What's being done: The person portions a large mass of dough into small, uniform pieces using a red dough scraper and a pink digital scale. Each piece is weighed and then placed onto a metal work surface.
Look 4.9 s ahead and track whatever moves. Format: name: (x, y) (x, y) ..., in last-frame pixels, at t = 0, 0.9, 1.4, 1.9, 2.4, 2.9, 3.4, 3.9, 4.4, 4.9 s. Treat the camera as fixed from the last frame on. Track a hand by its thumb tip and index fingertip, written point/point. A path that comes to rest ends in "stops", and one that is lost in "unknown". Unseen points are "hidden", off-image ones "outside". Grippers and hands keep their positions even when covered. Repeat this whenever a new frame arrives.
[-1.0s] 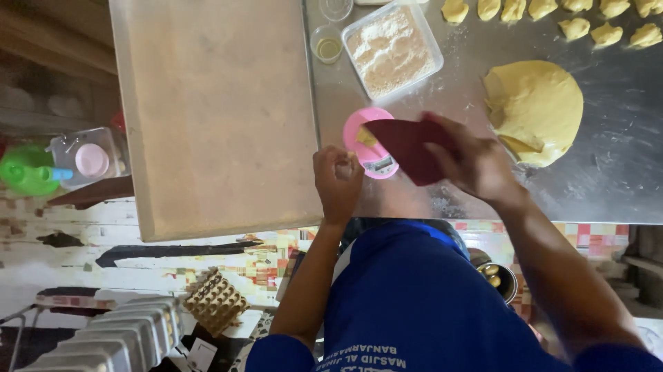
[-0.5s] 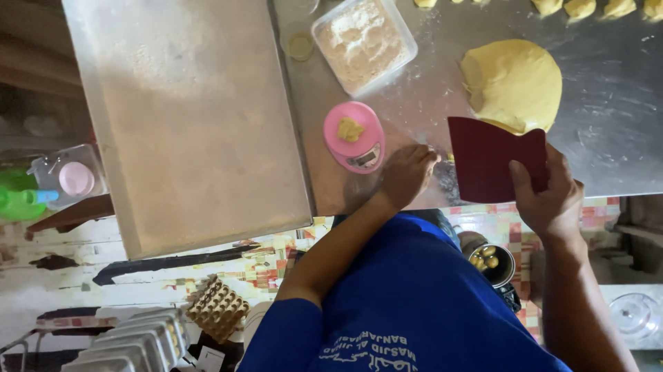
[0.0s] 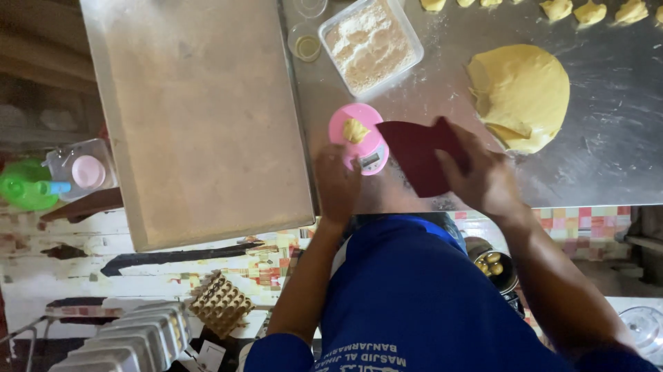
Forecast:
dark red dough scraper: (423, 155) (381, 130) (358, 141) (380, 137) (496, 165) (504, 157) (551, 154) (613, 175) (557, 106) (491, 57)
yellow dough portion: (355, 131) (354, 131) (353, 131) (353, 131) (353, 131) (360, 131) (426, 86) (531, 23) (530, 12) (530, 12)
tiny yellow dough scrap: hidden hidden hidden (332, 151) (388, 155) (440, 158) stops
left hand: (353, 156)/(347, 153) (345, 145)/(339, 138) (346, 143)/(343, 139) (330, 152)/(312, 137) (436, 171)/(446, 160) (370, 139)/(359, 113) (428, 89)/(437, 64) (557, 7)/(535, 21) (467, 45)/(471, 30) (476, 62)/(471, 57)
right hand: (434, 156)/(444, 127) (396, 122)/(388, 90) (367, 145)/(355, 125) (388, 136)/(393, 107) (522, 171)/(542, 148) (533, 161)/(549, 136) (578, 160)/(598, 136) (645, 184)/outside (576, 102)/(598, 90) (499, 61)/(523, 22)

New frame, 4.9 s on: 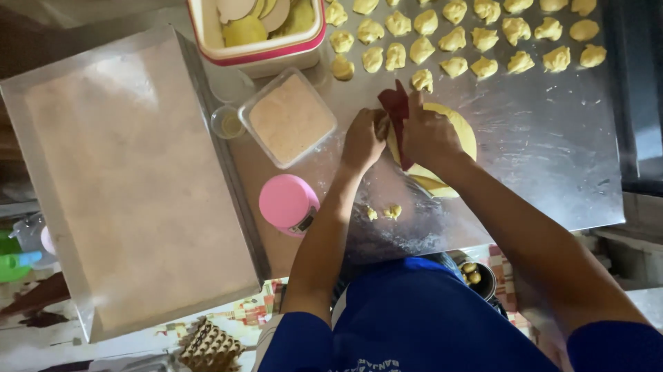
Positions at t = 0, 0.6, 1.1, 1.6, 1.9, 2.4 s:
dark red dough scraper: (398, 122) (423, 121) (391, 125) (441, 183) (431, 197) (440, 226)
small yellow dough portion: hidden (386, 126) (371, 138) (286, 204) stops
left hand: (389, 123)/(385, 118) (385, 141)/(378, 114) (372, 140)/(374, 126) (281, 214)/(280, 205) (304, 231)/(290, 216) (382, 224)/(387, 208)
right hand: (406, 125)/(418, 92) (435, 116)/(449, 78) (393, 121)/(413, 92) (461, 189)/(475, 179) (447, 204)/(467, 189) (456, 230)/(470, 216)

